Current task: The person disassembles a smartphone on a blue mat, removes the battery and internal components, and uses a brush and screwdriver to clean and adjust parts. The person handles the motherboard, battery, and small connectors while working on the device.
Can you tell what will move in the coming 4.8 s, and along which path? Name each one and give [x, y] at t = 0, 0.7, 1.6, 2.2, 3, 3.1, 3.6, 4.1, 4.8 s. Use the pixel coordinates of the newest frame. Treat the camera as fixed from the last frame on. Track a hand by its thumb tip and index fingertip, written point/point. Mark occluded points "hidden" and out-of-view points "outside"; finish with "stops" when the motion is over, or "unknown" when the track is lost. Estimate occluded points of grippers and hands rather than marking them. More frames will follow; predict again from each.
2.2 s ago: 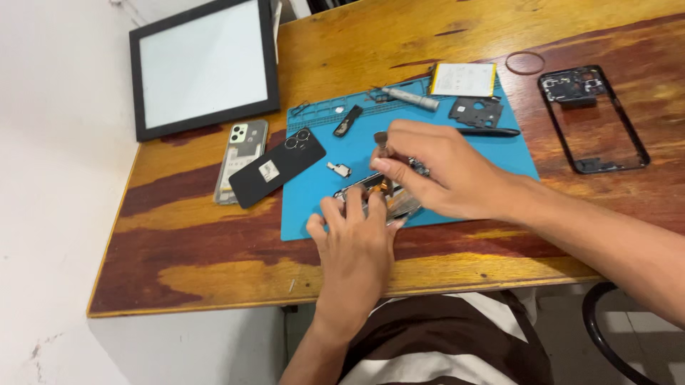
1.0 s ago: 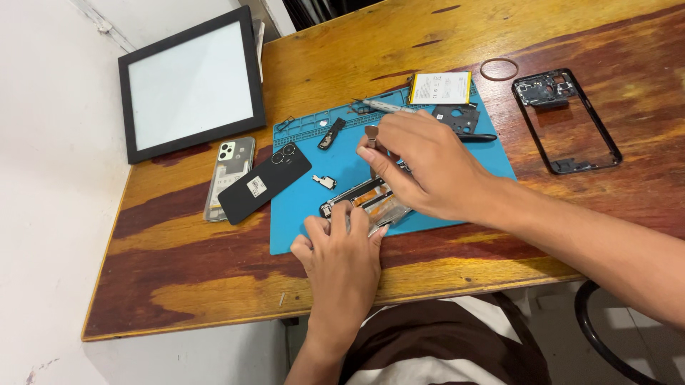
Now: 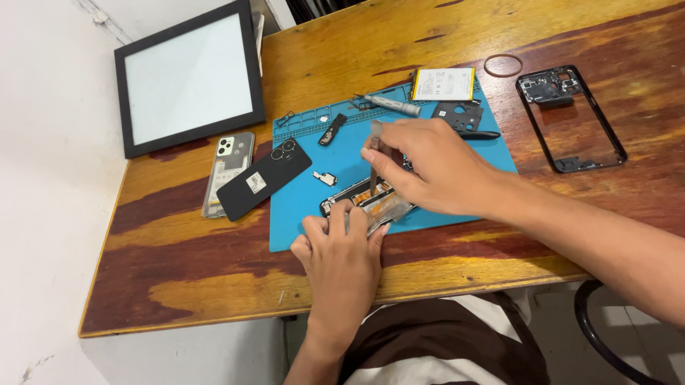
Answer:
flat metal pry tool: [375, 160] [413, 183] [411, 183] [405, 186] [407, 185] [409, 180] [404, 188] [383, 151] [408, 191]
left hand: [385, 231]/[364, 220] [383, 239]/[362, 230] [385, 251]/[363, 238] [388, 252]/[362, 236] [389, 254]/[362, 235] [389, 254]/[362, 235] [389, 254]/[363, 236] [390, 255]/[365, 220] [391, 257]/[370, 223]
right hand: [366, 160]/[377, 159] [424, 180]/[420, 181] [428, 184]/[393, 181] [422, 187]/[390, 185] [429, 182]/[405, 185] [417, 183]/[392, 182] [422, 185]/[397, 186] [373, 162]/[382, 175] [434, 187]/[412, 187]

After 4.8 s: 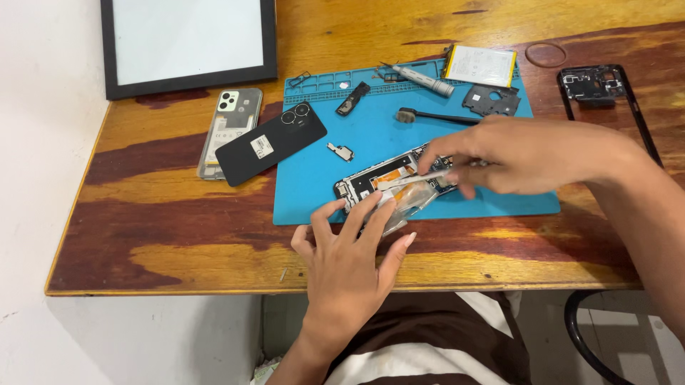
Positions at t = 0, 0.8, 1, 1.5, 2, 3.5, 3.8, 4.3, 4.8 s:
flat metal pry tool: [430, 176] [441, 153] [438, 154] [435, 160] [437, 158] [439, 161] [440, 160] [435, 163] [431, 166]
right hand: [461, 175]/[434, 172] [479, 155]/[431, 150] [481, 155]/[429, 150] [473, 153]/[421, 154] [481, 153]/[426, 154] [479, 154]/[425, 156] [487, 154]/[432, 158] [475, 157]/[422, 157] [473, 158]/[419, 160]

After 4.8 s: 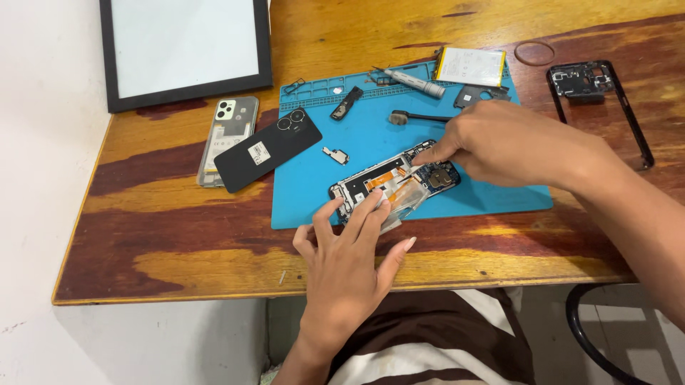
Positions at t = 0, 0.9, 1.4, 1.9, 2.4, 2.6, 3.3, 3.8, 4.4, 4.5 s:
flat metal pry tool: [424, 164] [443, 100] [456, 110] [472, 123] stops
opened smartphone body with circuit board and orange cables: [395, 182] [395, 182] [402, 191] [399, 193] [401, 195] [402, 195] [403, 194] stops
left hand: [408, 247]/[384, 207] [405, 234]/[382, 215] [383, 228]/[372, 214] [368, 208]/[363, 208] [384, 217]/[365, 198] [409, 237]/[393, 210] [413, 238]/[394, 205] [412, 240]/[392, 208] [418, 238]/[389, 191] [417, 237]/[387, 190]
right hand: [465, 155]/[413, 158] [455, 99]/[456, 93] [430, 175]/[421, 146] [433, 176]/[408, 179] [414, 190]/[416, 184] [411, 188]/[414, 183] [402, 167]/[420, 174] [442, 184]/[413, 169] [430, 181]/[415, 178] [430, 181]/[419, 175]

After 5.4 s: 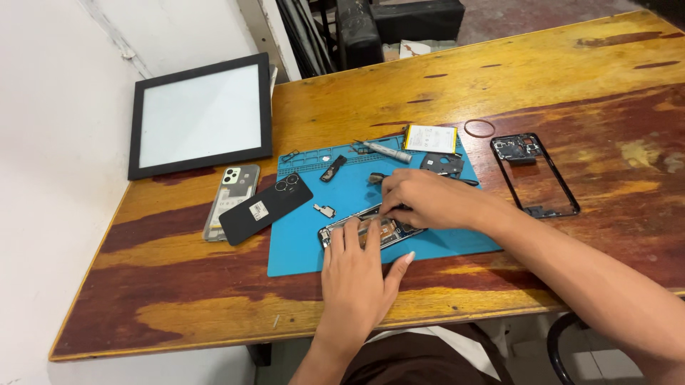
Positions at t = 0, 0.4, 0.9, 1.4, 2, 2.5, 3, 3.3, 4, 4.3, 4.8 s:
right hand: [395, 220]/[383, 216] [407, 220]/[392, 213] [410, 219]/[390, 215] [406, 220]/[386, 216] [407, 221]/[392, 216] [408, 219]/[391, 216] [402, 220]/[399, 218] [404, 218]/[389, 215] [415, 224]/[393, 223] [413, 228]/[389, 225] [411, 231]/[408, 232]

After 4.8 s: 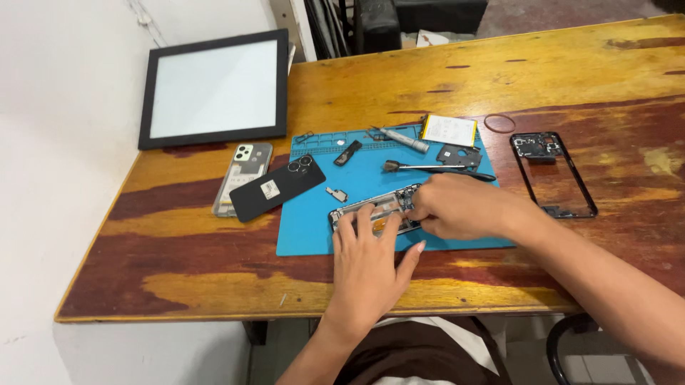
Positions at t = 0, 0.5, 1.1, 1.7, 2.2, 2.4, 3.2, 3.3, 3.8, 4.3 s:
left hand: [420, 246]/[398, 216] [390, 246]/[359, 215] [355, 250]/[341, 239] [351, 246]/[342, 236] [358, 251]/[342, 235] [362, 254]/[341, 235] [370, 278]/[372, 257] [372, 282]/[369, 255] [376, 279]/[366, 258] [384, 268]/[372, 261]
right hand: [428, 223]/[424, 224] [425, 220]/[402, 219] [426, 219]/[402, 214] [423, 218]/[404, 212] [419, 225]/[404, 210] [413, 233]/[401, 207] [399, 213]/[384, 190] [407, 248]/[392, 235] [409, 270]/[387, 261] [406, 272]/[407, 266]

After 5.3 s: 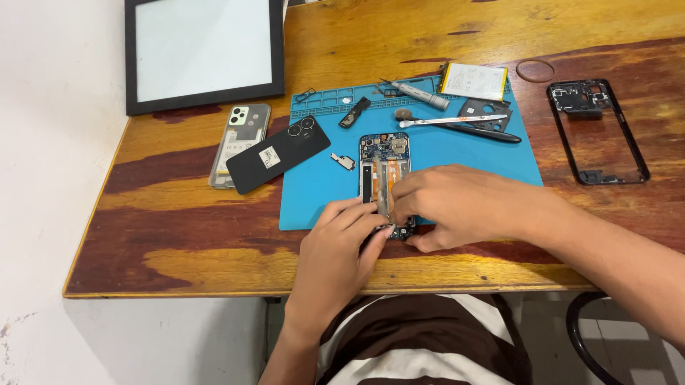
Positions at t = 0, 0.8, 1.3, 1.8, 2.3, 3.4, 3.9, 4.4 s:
left hand: [387, 233]/[384, 219] [384, 222]/[379, 215] [381, 221]/[378, 215] [382, 220]/[377, 214] [381, 219]/[377, 212] [388, 251]/[376, 234] [397, 259]/[392, 233] [391, 256]/[392, 229]
right hand: [419, 251]/[401, 227] [419, 251]/[398, 223] [418, 249]/[393, 221] [415, 249]/[393, 225] [417, 250]/[409, 242] [426, 247]/[403, 228] [428, 246]/[413, 237] [423, 257]/[423, 249]

